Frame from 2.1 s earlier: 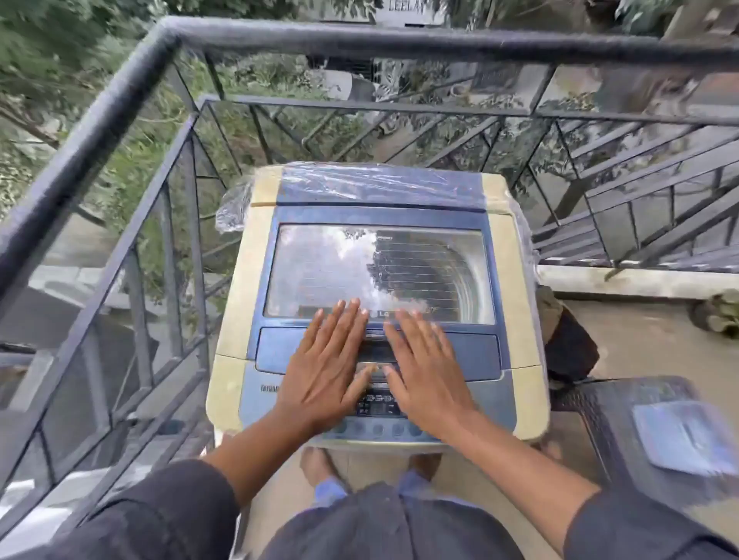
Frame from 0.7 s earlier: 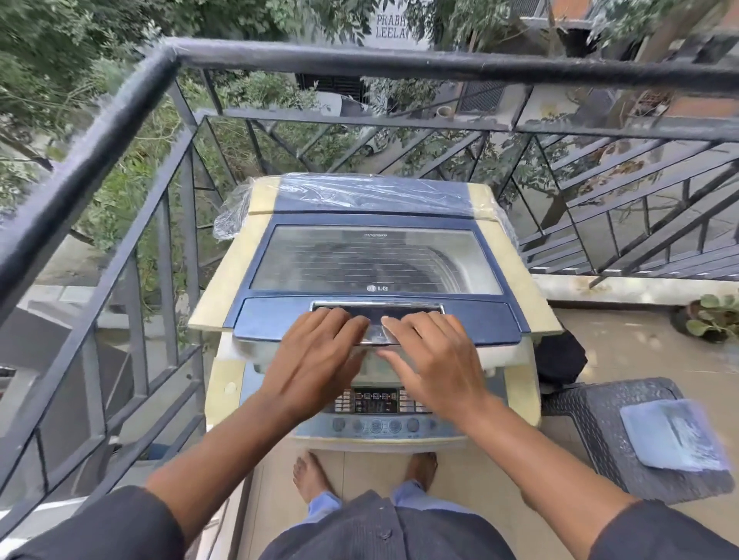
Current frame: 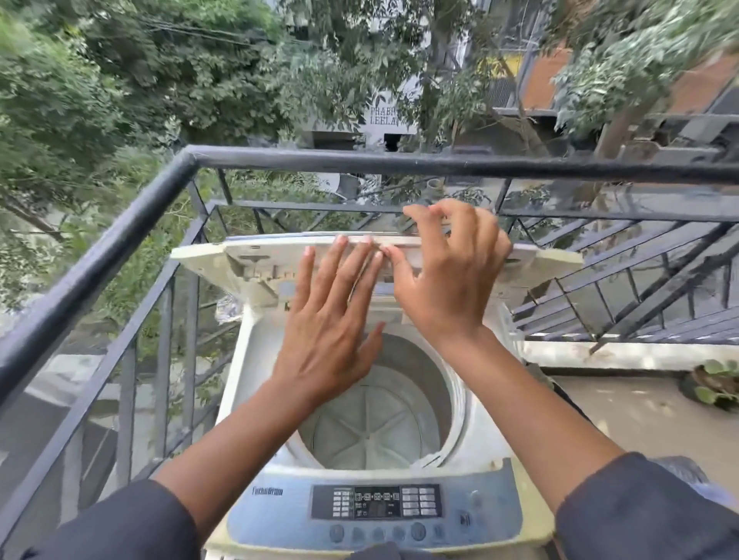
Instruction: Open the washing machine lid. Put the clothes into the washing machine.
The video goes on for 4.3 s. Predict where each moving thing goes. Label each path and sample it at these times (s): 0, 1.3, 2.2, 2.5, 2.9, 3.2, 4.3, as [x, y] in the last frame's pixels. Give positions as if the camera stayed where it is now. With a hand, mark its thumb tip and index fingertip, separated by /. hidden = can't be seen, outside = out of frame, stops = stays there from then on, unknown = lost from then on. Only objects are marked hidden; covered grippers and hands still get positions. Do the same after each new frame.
washing machine lid with glass window: [375, 263] [378, 241] [358, 242] stops
left hand: [377, 315]/[370, 246] [380, 228]/[369, 154] [378, 247]/[368, 168] [391, 290]/[396, 218] [432, 354]/[445, 295] [508, 352]/[512, 312] [539, 407]/[517, 399]
right hand: [394, 240]/[413, 212] [392, 221]/[406, 164] [405, 229]/[422, 168] [417, 254]/[441, 202] [471, 331]/[499, 294] [543, 365]/[562, 343] [531, 415]/[521, 402]

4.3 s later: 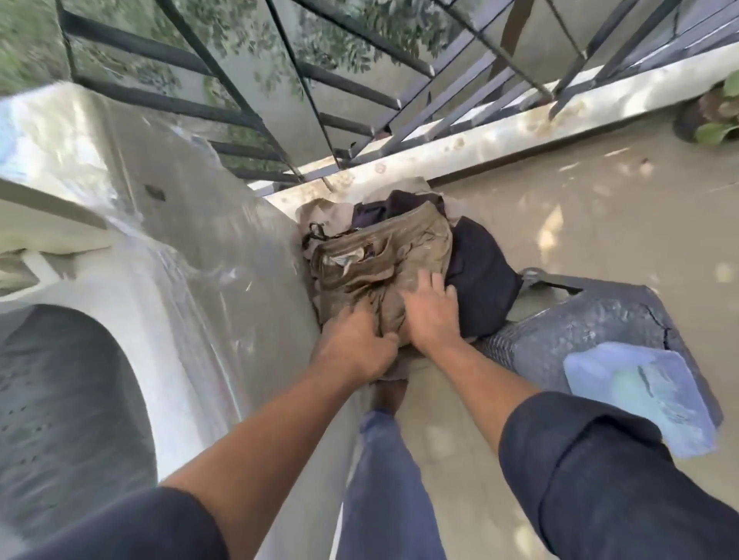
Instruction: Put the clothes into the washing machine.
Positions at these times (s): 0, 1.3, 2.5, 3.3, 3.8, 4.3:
khaki brown shorts: [379, 263] [388, 299] [41, 399] [183, 432] stops
left hand: [389, 332]/[366, 314] [308, 341]/[335, 269] outside outside outside/[43, 498] [382, 327]/[395, 292]
right hand: [409, 308]/[399, 287] [489, 331]/[482, 312] outside outside/[16, 504] [225, 450]/[202, 428] [435, 310]/[448, 273]

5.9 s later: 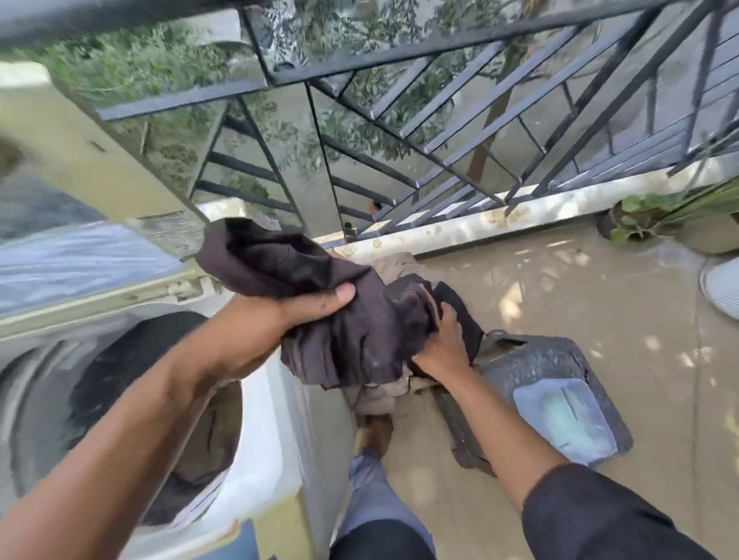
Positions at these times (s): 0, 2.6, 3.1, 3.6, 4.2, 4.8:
dark charcoal garment: [352, 318] [295, 378] [296, 383] [270, 442] [146, 410] [169, 396]
left hand: [355, 306]/[356, 285] [140, 377]/[181, 344] [181, 549]/[221, 373] [146, 476]/[172, 435] outside [15, 446]/[15, 437]

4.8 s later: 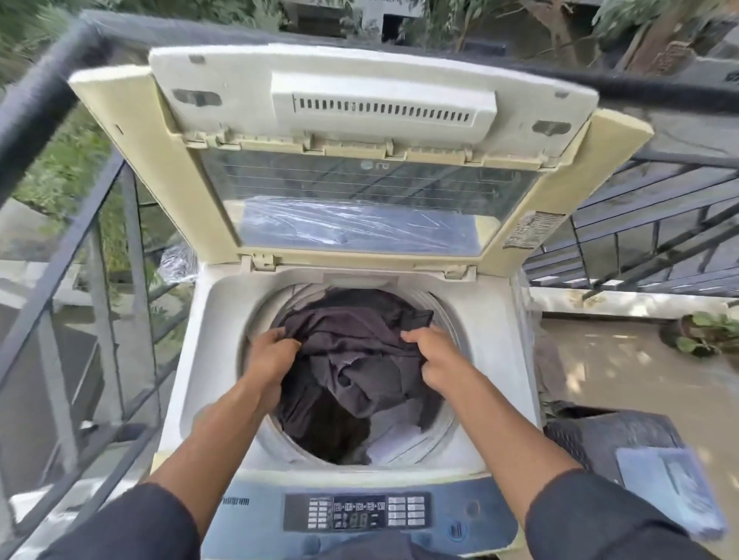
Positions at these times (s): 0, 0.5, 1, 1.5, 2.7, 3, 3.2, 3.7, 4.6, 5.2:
large beige cloth: [550, 364] [550, 364] [550, 364] [550, 364] [534, 339] [575, 322] [590, 318] [630, 335] outside [667, 355]
left hand: [300, 351]/[310, 343] [310, 356]/[313, 346] [396, 345]/[411, 335] [570, 340]/[585, 338] [523, 368]/[503, 352] [543, 343]/[539, 335] [549, 346]/[557, 345] [672, 326]/[647, 339] [697, 328]/[716, 329] outside
right hand: [398, 340]/[403, 329] [396, 341]/[407, 327] [471, 358]/[471, 343] [606, 385]/[601, 376] [501, 363]/[505, 365] [553, 331]/[554, 330] [575, 331]/[578, 332] [643, 384]/[619, 363] outside [621, 349]/[619, 352]

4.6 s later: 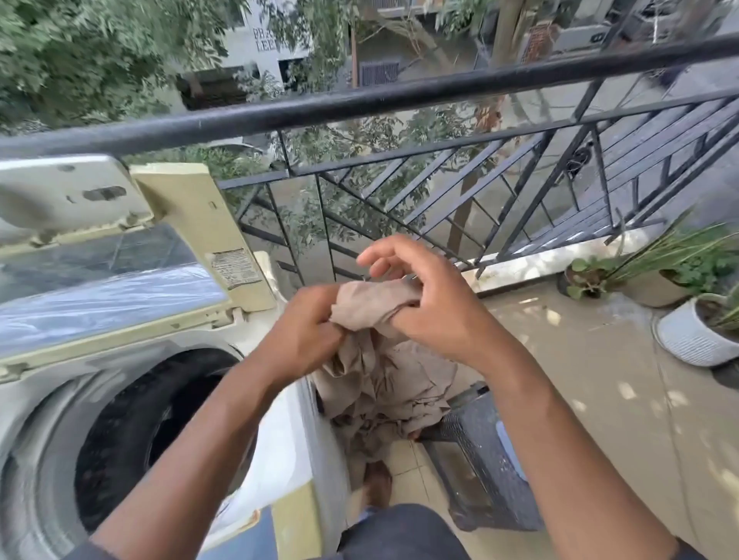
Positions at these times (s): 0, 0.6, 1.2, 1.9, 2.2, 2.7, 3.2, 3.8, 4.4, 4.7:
large beige cloth: [381, 364] [338, 359] [364, 355] [328, 339] [329, 341] [343, 363] [315, 336] [346, 340] [344, 338] [339, 329]
left hand: [346, 327]/[373, 321] [292, 294]/[312, 295] [366, 317]/[327, 292] [277, 261]/[292, 278] [244, 282]/[258, 291] [326, 321]/[329, 309] [276, 281]/[282, 269] [286, 279]/[285, 284] [313, 280]/[316, 278] [300, 265]/[298, 253]
right hand: [374, 310]/[361, 270] [385, 346]/[378, 351] [367, 267]/[361, 278] [391, 341]/[373, 332] [428, 302]/[415, 304] [320, 289]/[316, 271] [386, 347]/[365, 325] [399, 271]/[382, 274] [360, 361]/[375, 303] [404, 350]/[394, 334]

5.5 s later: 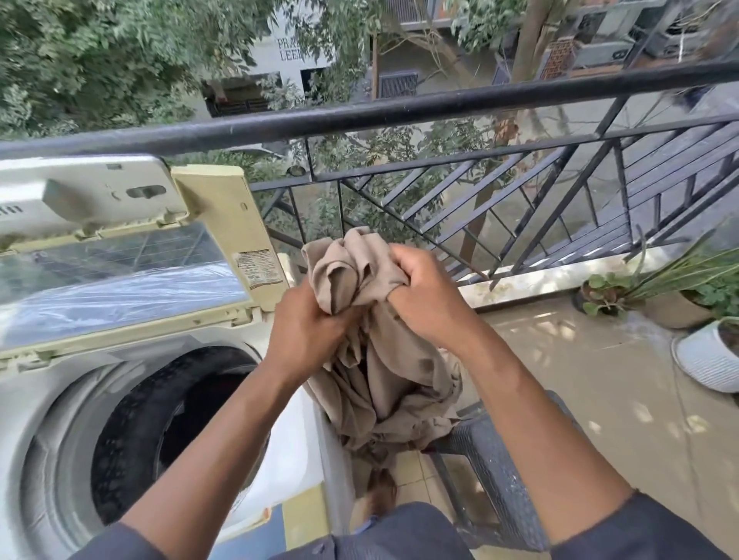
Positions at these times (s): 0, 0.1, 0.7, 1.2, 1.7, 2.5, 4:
large beige cloth: [379, 352] [376, 347] [362, 316] [407, 300] [375, 327] [361, 288] [364, 300]
left hand: [369, 300]/[350, 284] [345, 294]/[342, 280] [326, 236]/[331, 227] [309, 247]/[304, 260] [376, 292]/[363, 273] [302, 205]/[293, 185] [304, 229]/[291, 209]
right hand: [375, 288]/[370, 276] [377, 294]/[370, 261] [443, 340]/[428, 334] [494, 154]/[495, 164] [382, 271]/[355, 229] [445, 330]/[441, 312] [462, 303]/[453, 305]

